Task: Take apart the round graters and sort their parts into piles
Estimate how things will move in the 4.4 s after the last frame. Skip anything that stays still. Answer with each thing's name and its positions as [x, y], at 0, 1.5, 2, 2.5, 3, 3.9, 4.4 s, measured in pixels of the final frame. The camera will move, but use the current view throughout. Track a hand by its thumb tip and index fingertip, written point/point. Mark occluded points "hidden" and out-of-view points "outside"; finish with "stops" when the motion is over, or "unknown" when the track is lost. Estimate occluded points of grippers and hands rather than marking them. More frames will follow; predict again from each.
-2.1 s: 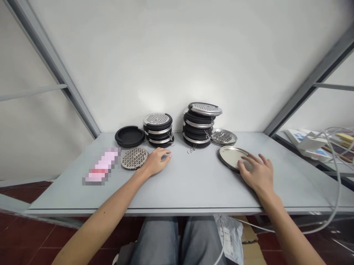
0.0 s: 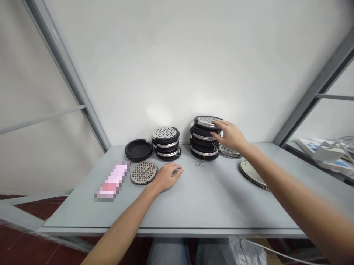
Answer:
black plastic grater base: [206, 123] [182, 178] [182, 177] [184, 176] [185, 174] [182, 172] [171, 180]
perforated steel grater lid: [210, 121] [186, 175] [188, 174] [190, 171] [191, 170] [209, 151] [197, 166]
left hand: [182, 171]/[184, 171] [183, 196]/[182, 162] [186, 198]/[185, 165] [188, 186]/[185, 166] [184, 180]/[185, 166] [174, 170]/[174, 167] [172, 188]/[172, 184]
right hand: [211, 132]/[211, 122] [196, 187]/[189, 180] [195, 193]/[187, 179] [201, 183]/[194, 173] [204, 182]/[196, 172] [229, 154]/[219, 151] [203, 178]/[200, 172]

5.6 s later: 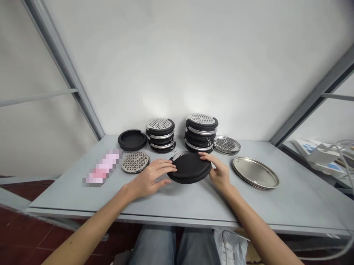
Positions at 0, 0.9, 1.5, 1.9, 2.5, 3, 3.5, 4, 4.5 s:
black plastic grater base: [190, 168] [129, 128] [137, 133] [136, 134] [134, 136] [132, 137] stops
left hand: [170, 180]/[178, 171] [123, 122]/[125, 125] [142, 131]/[140, 130] [143, 135]/[141, 134] [142, 142]/[140, 138] [143, 140]/[142, 138] [141, 144]/[140, 141] [143, 141]/[141, 140] [139, 146]/[139, 144]
right hand: [206, 163]/[200, 158] [205, 156]/[202, 152] [203, 158]/[201, 154] [202, 159]/[199, 155] [200, 161]/[198, 158] stops

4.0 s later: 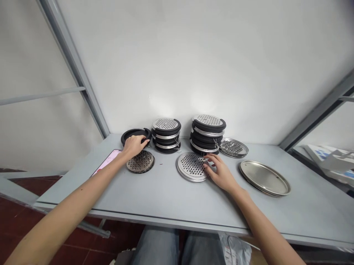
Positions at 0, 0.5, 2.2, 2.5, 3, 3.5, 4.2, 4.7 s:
right hand: [205, 164]/[203, 158] [205, 165]/[202, 160] [204, 166]/[201, 162] [204, 166]/[201, 163] [204, 166]/[201, 163] [204, 166]/[201, 163] [207, 161]/[203, 159] [140, 149]/[137, 144]

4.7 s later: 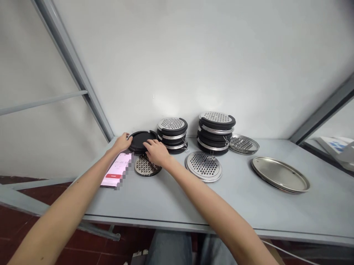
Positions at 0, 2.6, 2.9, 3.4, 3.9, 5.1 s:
perforated steel grater lid: [204, 166] [201, 166] [196, 167] stops
right hand: [147, 152]/[144, 146] [205, 160]/[200, 159] [201, 170]/[195, 158] [199, 178]/[194, 158] [200, 174]/[194, 160] [200, 185]/[195, 159]

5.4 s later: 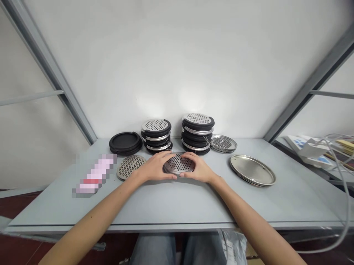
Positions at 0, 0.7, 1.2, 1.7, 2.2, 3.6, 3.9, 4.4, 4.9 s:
perforated steel grater lid: [179, 164] [178, 165] [178, 165] [176, 160] [176, 162] [178, 162] [179, 161] [185, 146] [176, 150]
left hand: [176, 181]/[177, 156] [174, 182]/[176, 162] [174, 183]/[176, 161] [171, 172]/[173, 157] [175, 173]/[177, 159] [173, 172]/[174, 158] [172, 169]/[174, 158] [168, 162]/[165, 145] [174, 173]/[159, 141]
right hand: [180, 177]/[180, 158] [179, 180]/[178, 159] [177, 177]/[178, 160] [182, 171]/[179, 160] [181, 170]/[178, 161] [185, 175]/[180, 156] [193, 160]/[185, 154] [196, 152]/[194, 149] [187, 157]/[187, 150]

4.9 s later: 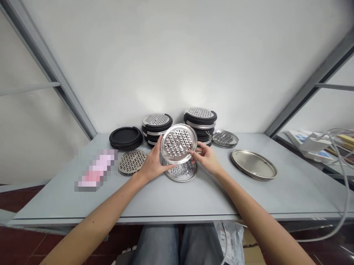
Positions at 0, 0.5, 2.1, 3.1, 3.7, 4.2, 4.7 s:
perforated steel grater lid: [179, 144] [212, 135] hidden [224, 136] stops
toothed steel grater plate: [181, 169] [181, 169] [181, 169] [181, 169] [181, 169] [178, 168] [174, 171]
left hand: [176, 167]/[161, 135] [177, 169]/[166, 138] [171, 159]/[171, 159] [179, 165]/[176, 162] [171, 161]/[169, 145] [173, 176]/[170, 145] [164, 168]/[174, 152]
right hand: [190, 151]/[189, 144] [224, 135]/[222, 134] unknown

